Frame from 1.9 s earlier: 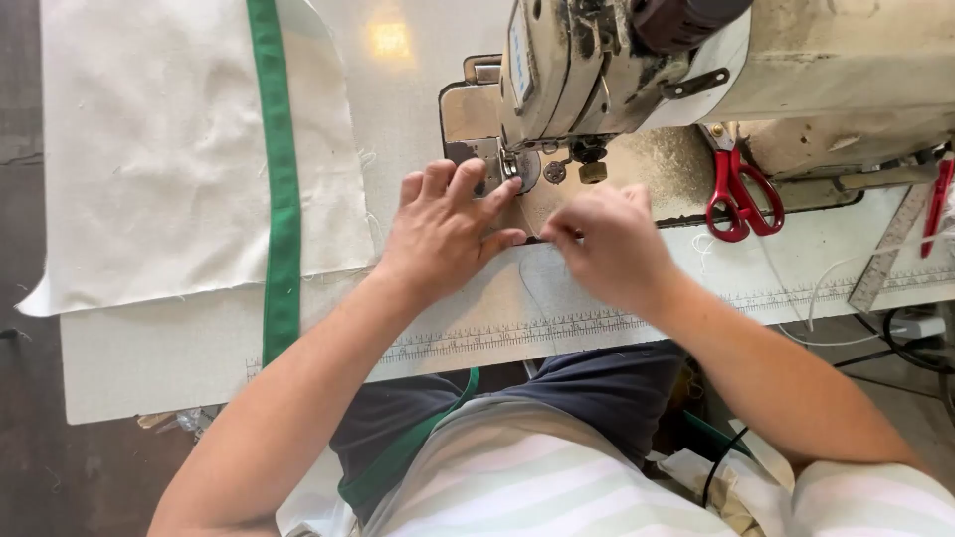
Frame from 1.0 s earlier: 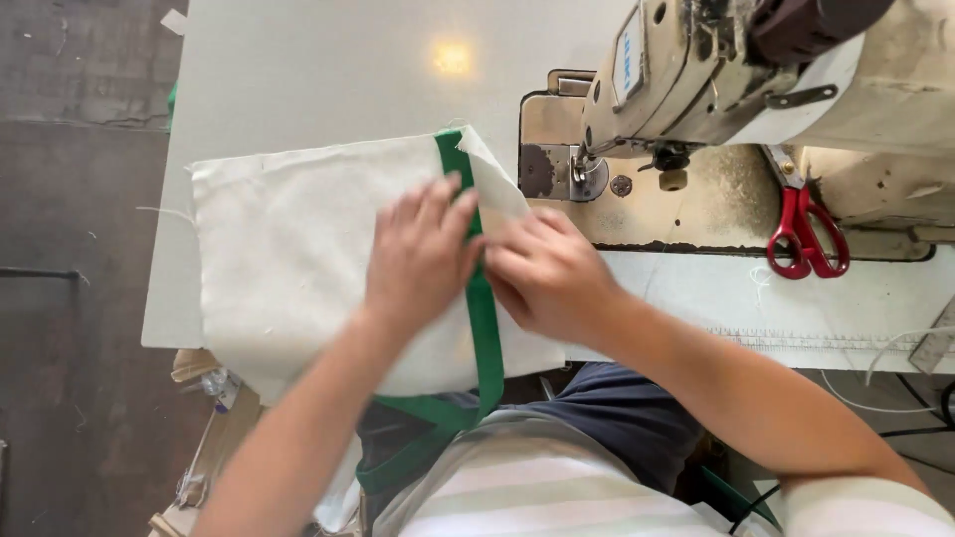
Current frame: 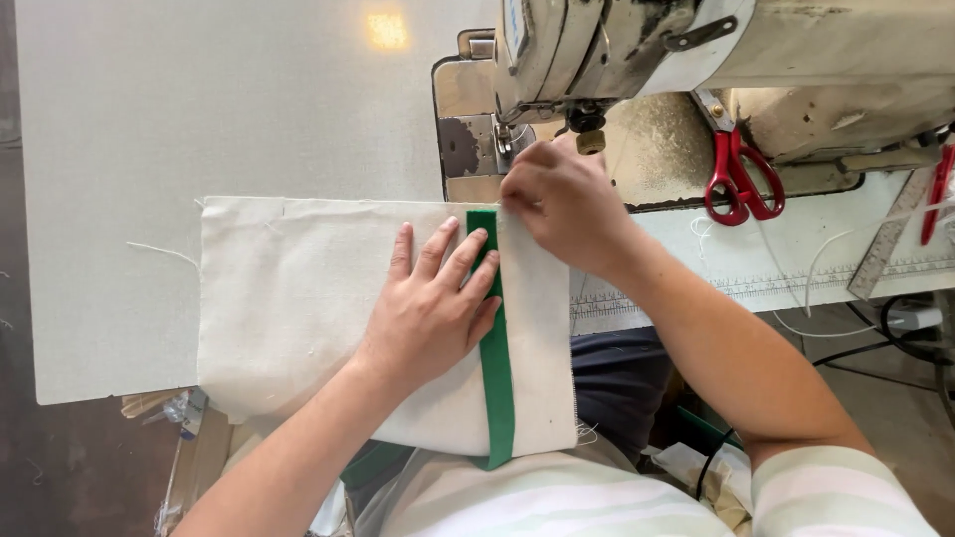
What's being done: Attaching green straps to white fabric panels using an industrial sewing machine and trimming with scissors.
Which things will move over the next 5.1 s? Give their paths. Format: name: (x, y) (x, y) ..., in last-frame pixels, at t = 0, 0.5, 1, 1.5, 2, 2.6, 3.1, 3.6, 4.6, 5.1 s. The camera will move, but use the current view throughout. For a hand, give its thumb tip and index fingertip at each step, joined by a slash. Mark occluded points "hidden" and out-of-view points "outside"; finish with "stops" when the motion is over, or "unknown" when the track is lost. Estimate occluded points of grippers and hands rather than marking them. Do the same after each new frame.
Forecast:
white fabric panel: (373, 321) (381, 310) (339, 254) (379, 296) (373, 275) (385, 261) (387, 260) (391, 258) (394, 240) (396, 235)
green strap: (497, 365) (499, 359) (469, 288) (505, 329) (495, 306) (499, 304) (500, 302) (501, 302) (507, 278) (509, 274)
left hand: (495, 297)/(497, 254) (503, 294)/(493, 253) (462, 212)/(443, 159) (507, 273)/(489, 215) (494, 265)/(490, 206) (497, 268)/(483, 201) (492, 258)/(482, 211) (502, 270)/(487, 195) (508, 245)/(499, 165) (514, 233)/(503, 150)
right hand: (502, 206)/(505, 194) (628, 102)/(675, 132) (799, 322)/(790, 342) (678, 379)/(656, 358) (512, 258)/(510, 202) (506, 276)/(501, 203) (507, 273)/(507, 199) (504, 269)/(502, 193) (511, 246)/(505, 168) (510, 234)/(505, 156)

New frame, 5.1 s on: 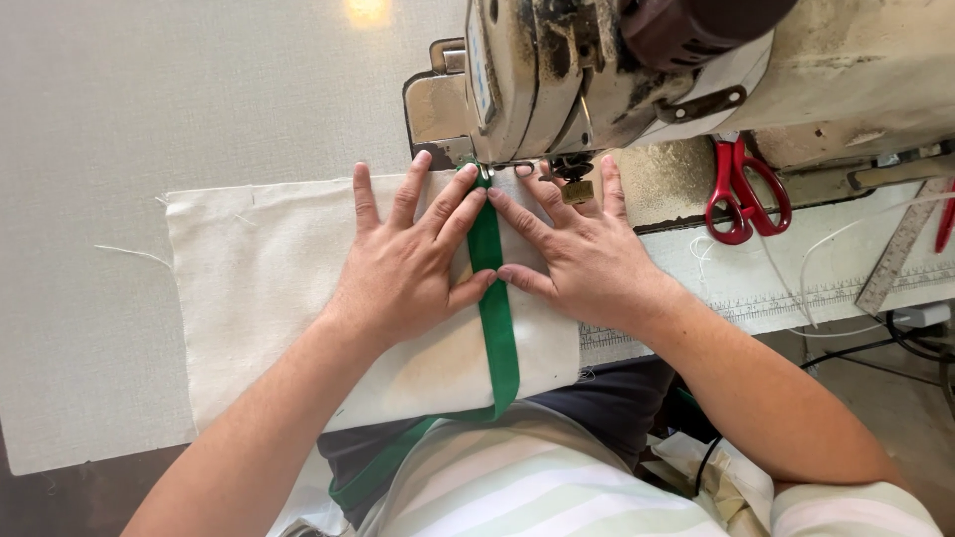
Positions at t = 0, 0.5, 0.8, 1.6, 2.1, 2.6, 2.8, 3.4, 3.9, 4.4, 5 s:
white fabric panel: (370, 301) (369, 307) (371, 307) (370, 294) (374, 309) (376, 294) (375, 288) (372, 285) (379, 297) (387, 313) (375, 300)
green strap: (497, 325) (501, 334) (500, 331) (498, 313) (505, 350) (499, 304) (497, 296) (495, 294) (499, 313) (506, 328) (501, 315)
left hand: (501, 277)/(486, 183) (499, 283)/(484, 209) (500, 283)/(482, 212) (495, 260)/(475, 188) (502, 311)/(493, 240) (489, 405)/(523, 388) (511, 410)/(517, 387) (495, 418)/(509, 402) (490, 421)/(507, 400) (480, 401)/(501, 378) (513, 342)/(499, 269)
right hand: (497, 273)/(489, 188) (615, 265)/(613, 189) (850, 210)/(887, 180) (591, 463)/(561, 458) (553, 496)/(546, 514) (531, 400)/(533, 343) (524, 387)/(519, 361) (528, 374)/(524, 371) (507, 415)/(505, 415) (535, 451)/(540, 451) (526, 365)/(524, 289)

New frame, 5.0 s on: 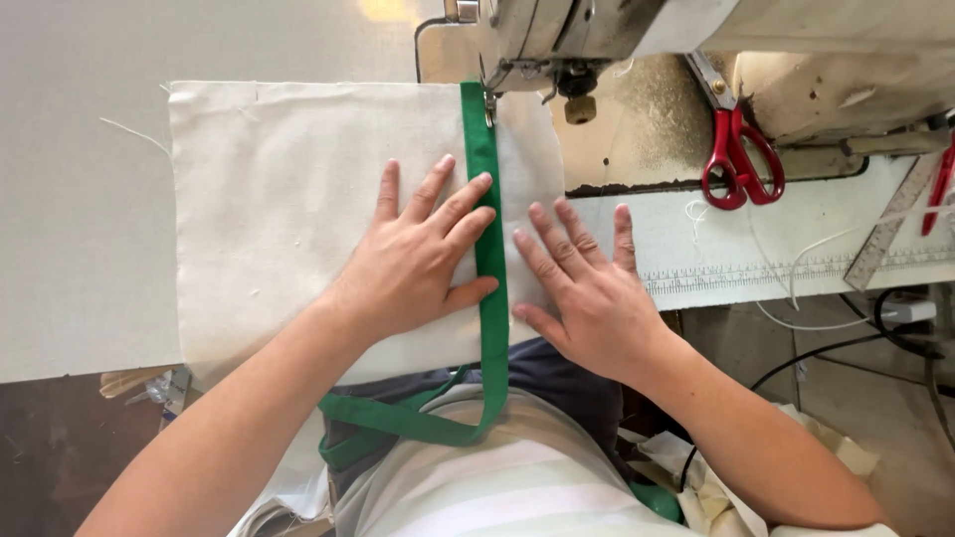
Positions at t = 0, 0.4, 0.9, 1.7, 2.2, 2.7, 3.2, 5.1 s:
white fabric panel: (366, 231) (366, 219) (357, 173) (381, 170) (367, 175) (362, 158) (349, 100) (347, 15)
green strap: (489, 257) (487, 237) (485, 196) (492, 194) (485, 195) (486, 182) (482, 139) (468, 46)
left hand: (500, 283)/(490, 212) (497, 263)/(485, 185) (496, 219)/(490, 141) (503, 401)/(462, 386) (498, 261)/(487, 215) (502, 261)/(484, 192) (496, 202)/(477, 131) (494, 148)/(487, 64)
right hand: (512, 311)/(514, 232) (511, 290)/(504, 215) (504, 235)/(503, 154) (549, 315)/(539, 269) (523, 309)/(515, 263) (523, 292)/(508, 252) (520, 237)/(501, 193) unknown

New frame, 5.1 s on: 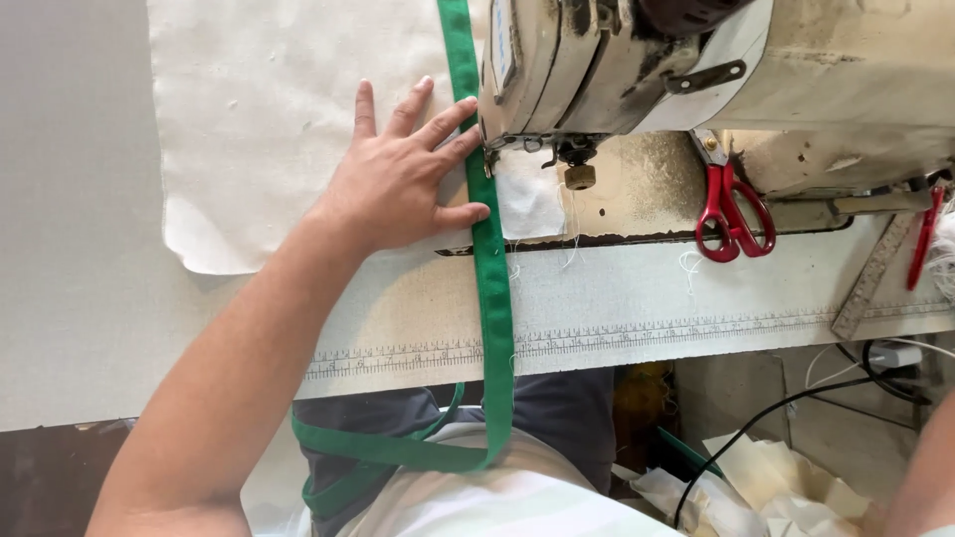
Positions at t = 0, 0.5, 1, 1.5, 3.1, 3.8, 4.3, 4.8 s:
white fabric panel: (351, 82) (346, 73) (349, 71) (390, 282) (380, 256) stops
green strap: (469, 112) (468, 92) (466, 87) (406, 178) (395, 168) (382, 162) (375, 164) (411, 163)
left hand: (493, 210)/(486, 127) (493, 208)/(485, 125) (482, 121)/(484, 50) (351, 206)/(290, 139) (476, 226)/(477, 168) (476, 221)/(481, 164) (479, 219)/(483, 163) (382, 144)/(393, 120)

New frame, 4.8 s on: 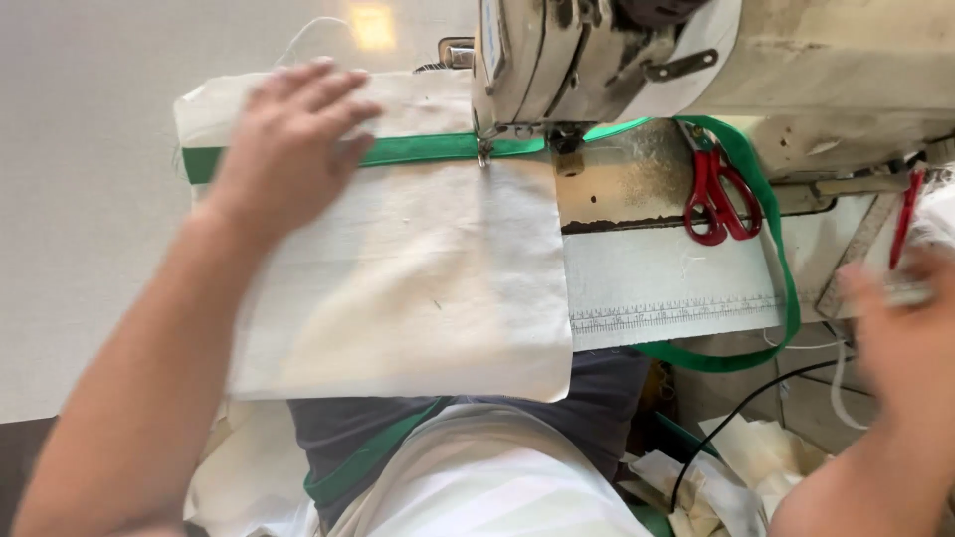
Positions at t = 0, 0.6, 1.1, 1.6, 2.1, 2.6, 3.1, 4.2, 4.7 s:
white fabric panel: (380, 239) (557, 236) (564, 258) (572, 247) (567, 208) (563, 171) (563, 171) (555, 87) (544, 35)
green strap: (403, 149) (466, 217) (483, 252) (486, 244) (484, 207) (476, 169) (478, 170) (462, 82) (461, 33)
left hand: (374, 132)/(385, 108) (452, 298)/(431, 280) (504, 285)/(472, 204) (515, 337)/(487, 242) (508, 303)/(484, 207) (508, 294)/(479, 197) (498, 318)/(481, 212) (487, 208)/(468, 99) (484, 166)/(467, 59)
right hand: (846, 265)/(900, 260) (595, 148)/(609, 142) (517, 236)/(522, 167) (512, 332)/(508, 267) (507, 299)/(498, 238) (506, 277)/(508, 220) (517, 324)/(506, 251) (508, 190)/(508, 145) (675, 161)/(684, 140)

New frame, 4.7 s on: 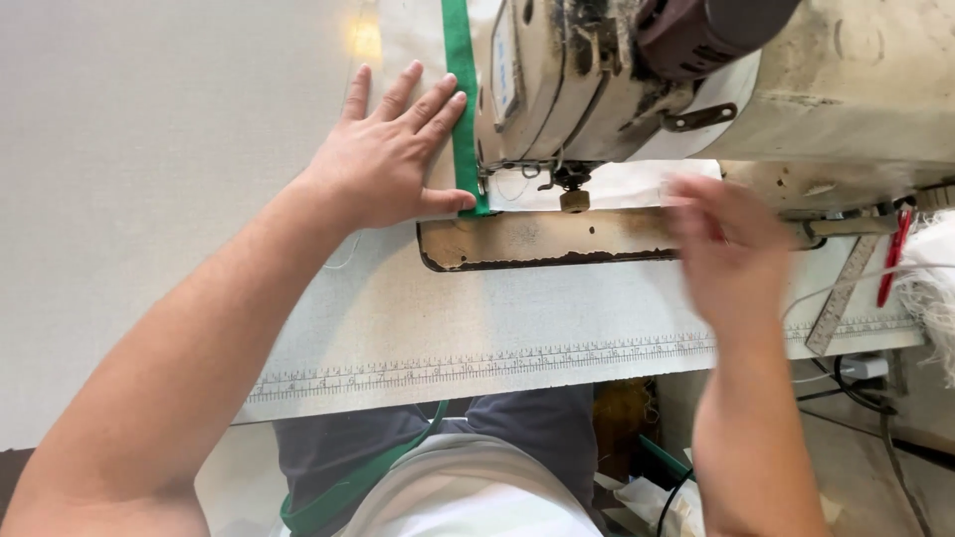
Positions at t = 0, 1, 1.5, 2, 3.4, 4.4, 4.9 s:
white fabric panel: (545, 75) (499, 4) outside (157, 185) (104, 329) (125, 320) (125, 316)
green strap: (461, 67) (441, 5) outside (117, 279) (327, 369) (335, 360) (337, 363)
red-handled scissors: (713, 221) (713, 221) (713, 221) (713, 221) (504, 435) (470, 410) (497, 438)
left hand: (479, 199)/(466, 91) (467, 91)/(452, 9) (457, 57)/outside (306, 269)/(169, 227) (393, 404)/(309, 311) stops

